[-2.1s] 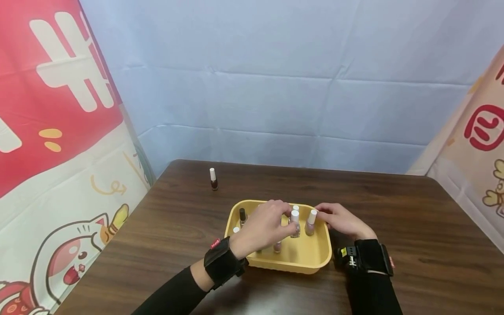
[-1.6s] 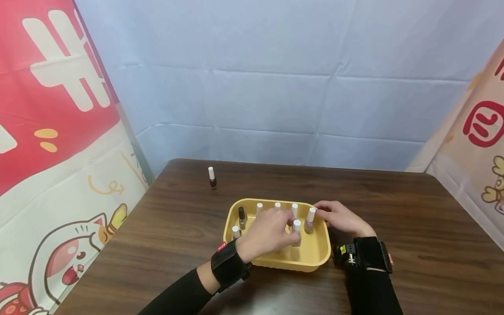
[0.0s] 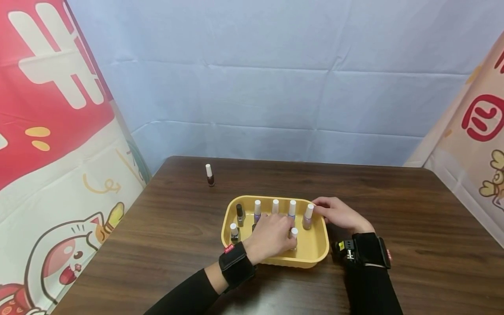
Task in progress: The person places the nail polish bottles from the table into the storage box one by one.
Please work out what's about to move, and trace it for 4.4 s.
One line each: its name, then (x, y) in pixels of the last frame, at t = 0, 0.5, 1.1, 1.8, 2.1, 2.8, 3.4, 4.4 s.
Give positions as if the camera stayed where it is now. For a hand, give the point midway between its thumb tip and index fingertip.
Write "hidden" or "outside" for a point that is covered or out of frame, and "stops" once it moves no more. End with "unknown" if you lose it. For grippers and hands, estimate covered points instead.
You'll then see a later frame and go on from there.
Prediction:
left hand: (295, 237) (294, 237) (294, 236) (296, 235) (296, 229) (247, 193) (212, 178) (211, 173)

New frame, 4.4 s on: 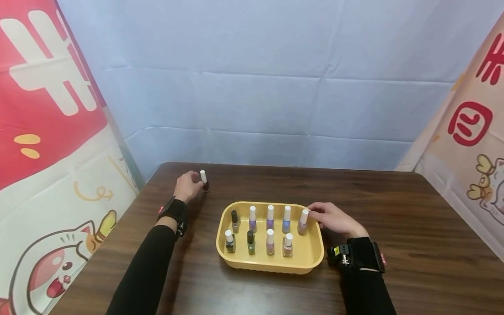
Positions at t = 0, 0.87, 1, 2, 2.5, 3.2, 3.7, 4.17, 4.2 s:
dark red nail polish bottle with white cap: (204, 180) (205, 181) (205, 181) (204, 181) (204, 181) (208, 175) (211, 175) (225, 177) (226, 178)
left hand: (206, 179) (210, 180) (210, 180) (209, 181) (209, 181) (213, 177) (219, 177) (234, 181) (235, 181)

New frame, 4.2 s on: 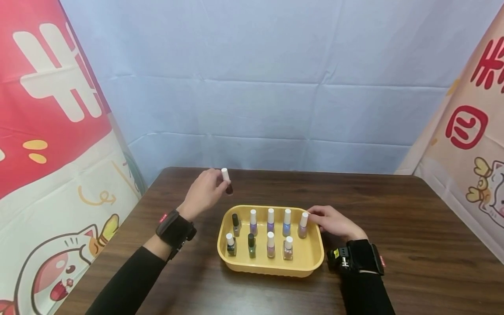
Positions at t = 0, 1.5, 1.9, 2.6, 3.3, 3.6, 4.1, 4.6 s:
dark red nail polish bottle with white cap: (227, 181) (278, 209) (293, 219) (306, 234) (306, 241) (306, 242) stops
left hand: (235, 185) (283, 213) (298, 220) (310, 235) (311, 240) stops

